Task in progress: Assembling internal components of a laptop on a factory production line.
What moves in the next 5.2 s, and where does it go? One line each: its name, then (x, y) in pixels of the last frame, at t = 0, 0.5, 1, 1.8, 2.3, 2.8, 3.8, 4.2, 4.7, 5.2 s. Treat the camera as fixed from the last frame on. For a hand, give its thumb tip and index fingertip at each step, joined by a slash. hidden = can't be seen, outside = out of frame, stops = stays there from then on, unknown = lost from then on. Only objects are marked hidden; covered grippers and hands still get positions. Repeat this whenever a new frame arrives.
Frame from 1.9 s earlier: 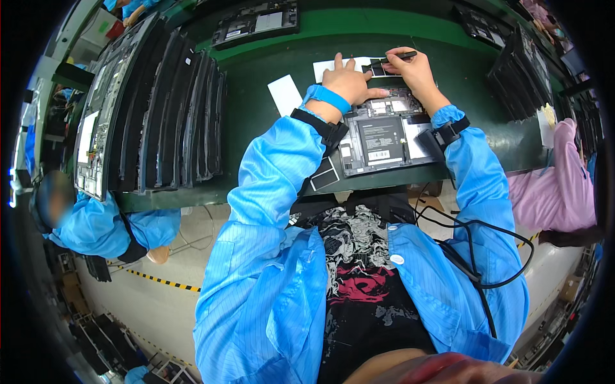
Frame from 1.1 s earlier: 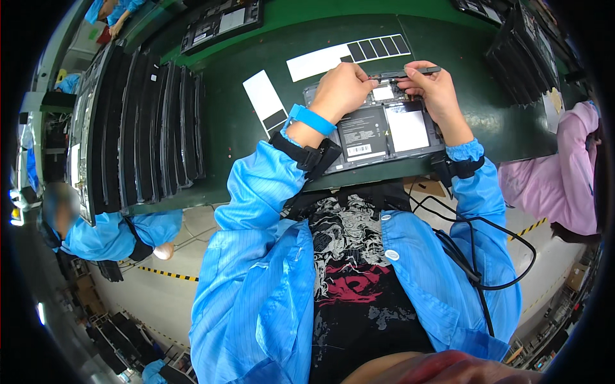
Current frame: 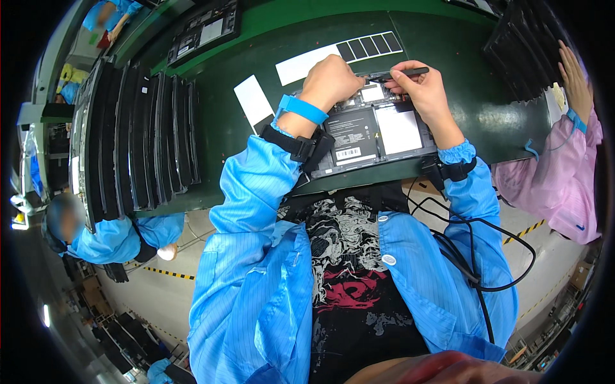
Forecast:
black tweezers: (402, 74) (401, 75) (413, 69) (301, 112) (306, 113) (303, 115) (378, 85) (376, 85) (378, 83) (372, 77)
black adhesive patch: hidden hidden hidden (277, 128) (281, 127) (279, 127) (348, 96) (349, 91) (349, 91) hidden
left hand: (359, 80)/(346, 87) (361, 81)/(348, 88) (365, 86)/(340, 89) (292, 151)/(271, 126) (296, 151)/(274, 126) (295, 152)/(275, 126) (339, 154)/(341, 131) (335, 153)/(339, 132) (338, 151)/(341, 128) (358, 141)/(352, 105)
right hand: (393, 72)/(392, 69) (392, 72)/(391, 69) (403, 64)/(399, 62) (291, 113)/(296, 107) (296, 113)/(299, 107) (296, 118)/(292, 105) (374, 81)/(368, 78) (367, 83)/(362, 79) (368, 81)/(364, 78) (368, 74)/(362, 68)

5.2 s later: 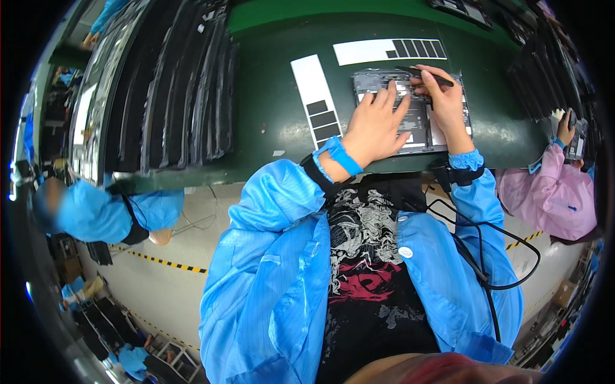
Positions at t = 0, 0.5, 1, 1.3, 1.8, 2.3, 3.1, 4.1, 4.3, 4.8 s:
black tweezers: (427, 76) (357, 91) (355, 93) (365, 91) (352, 91) (389, 88) (468, 85) (464, 83) (464, 84) (487, 81)
black adhesive patch: hidden (327, 104) (323, 103) (325, 102) (326, 100) (365, 89) (446, 88) (440, 89) (439, 88) hidden
left hand: (406, 131)/(407, 97) (341, 134)/(320, 104) (343, 132)/(321, 101) (341, 131)/(320, 101) (341, 130)/(319, 100) (336, 127)/(317, 96) (448, 141)/(452, 110) (449, 147)/(451, 126) (458, 149)/(453, 113) (463, 142)/(453, 104)
right hand: (424, 73)/(418, 66) (349, 92)/(352, 88) (347, 93)/(346, 88) (354, 88)/(353, 84) (346, 90)/(349, 86) (379, 85)/(373, 76) (466, 80)/(460, 78) (461, 81)/(457, 80) (461, 82)/(455, 80) (485, 76)/(475, 71)

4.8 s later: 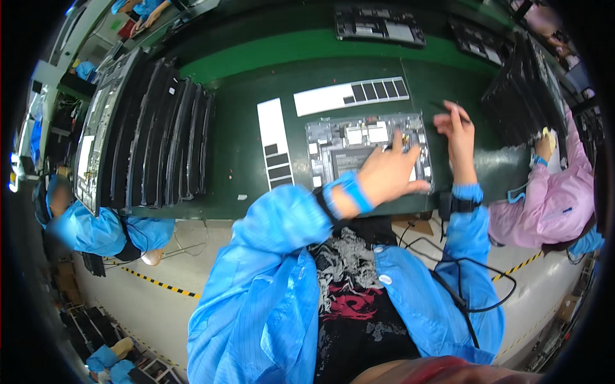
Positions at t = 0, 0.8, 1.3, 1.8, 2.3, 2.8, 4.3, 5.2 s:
black tweezers: (455, 113) hidden hidden hidden hidden (397, 82) (410, 105) (404, 111)
open laptop chassis: (368, 154) (278, 37) (217, 52) stops
open laptop chassis: (379, 26) (379, 26) (347, 22) (359, 20) (369, 153) stops
left hand: (422, 185)/(411, 146) (296, 192)/(287, 165) (301, 198)/(295, 170) (303, 195)/(297, 167) (290, 177)/(282, 157) (361, 118)/(349, 99) (359, 114)/(349, 116) (367, 118)/(354, 120)
right hand: (453, 109)/(444, 104) (354, 21)/(354, 18) (383, 13)/(395, 9) (410, 18)/(414, 11) (437, 150)/(440, 132) (392, 73)/(384, 81) (403, 100)/(400, 101) (398, 107)/(395, 106)

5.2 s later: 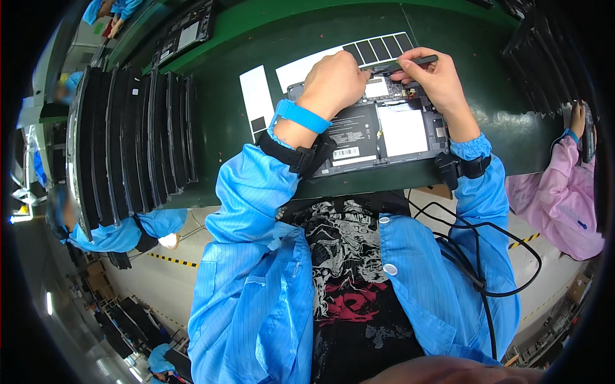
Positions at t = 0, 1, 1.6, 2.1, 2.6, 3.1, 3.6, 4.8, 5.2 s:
black tweezers: (408, 64) (419, 59) (356, 118) (294, 100) (293, 103) (358, 91) (378, 77) (376, 75) (373, 68)
black adhesive patch: hidden hidden (268, 135) (274, 117) (272, 117) (323, 104) (345, 89) (344, 83) hidden
left hand: (365, 75)/(350, 78) (368, 78)/(334, 82) (268, 154)/(262, 140) (293, 147)/(267, 115) (294, 146)/(266, 114) (289, 145)/(265, 118) (343, 153)/(344, 134) (349, 146)/(348, 124) (366, 144)/(354, 102)
right hand: (401, 60)/(398, 59) (411, 52)/(406, 53) (337, 122)/(336, 116) (286, 101)/(292, 95) (284, 104)/(288, 95) (341, 84)/(341, 77) (369, 74)/(366, 71) (370, 72)/(367, 68) (369, 68)/(364, 63)

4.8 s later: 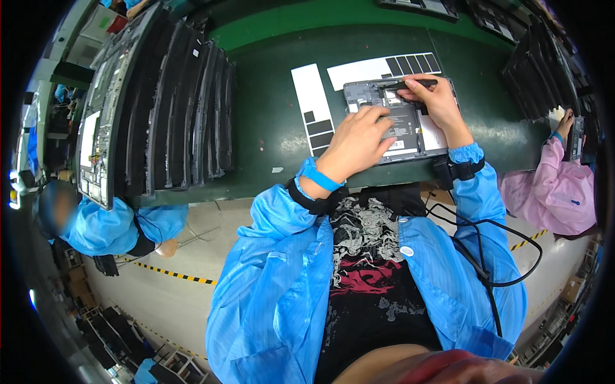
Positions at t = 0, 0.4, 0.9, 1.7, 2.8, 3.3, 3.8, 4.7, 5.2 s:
black tweezers: (411, 84) (411, 79) (341, 100) (341, 102) (456, 91) (453, 90) (457, 87) hidden hidden
open laptop chassis: (401, 120) (401, 120) (401, 120) (401, 120) (401, 120) (401, 120) (401, 120) (414, 77) (249, 6)
black adhesive patch: (309, 117) (309, 117) (309, 117) (309, 116) (434, 95) (429, 93) (431, 93) hidden hidden
left hand: (392, 142)/(391, 122) (402, 142)/(395, 105) (326, 139)/(304, 112) (335, 142)/(307, 112) (438, 149)/(440, 124) (439, 148)/(440, 128) (445, 149)/(445, 115) (363, 141)/(347, 107) (344, 153)/(329, 126)
right hand: (408, 81)/(403, 78) (409, 78)/(402, 74) (333, 99)/(338, 98) (333, 98)/(333, 95) (456, 84)/(448, 84) (452, 85)/(446, 84) (455, 84)/(447, 81) (467, 92)/(470, 74) outside

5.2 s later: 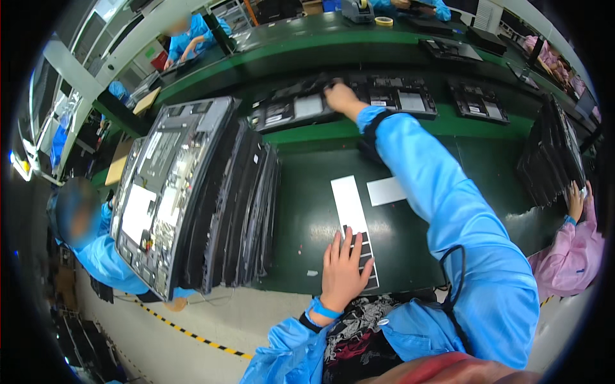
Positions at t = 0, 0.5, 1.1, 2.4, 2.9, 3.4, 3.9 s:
black tweezers: hidden hidden hidden (443, 172) (444, 169) (463, 190) (463, 193)
open laptop chassis: (296, 106) (268, 121) stops
open laptop chassis: (399, 96) (378, 95) (438, 147) (424, 234) stops
black adhesive patch: hidden hidden hidden (422, 171) (422, 170) (434, 196) (436, 196)
left hand: (370, 260)/(359, 235) (371, 263)/(359, 239) (359, 251)/(351, 230) (413, 196)/(403, 176) (414, 195)/(404, 175) (428, 192)/(417, 195) (430, 198)/(421, 202)
right hand: (326, 88)/(333, 81) (416, 94)/(428, 88) (491, 143)/(488, 127) (435, 172)/(434, 169) (439, 168)/(435, 165) (465, 186)/(460, 185) (464, 188)/(459, 186)

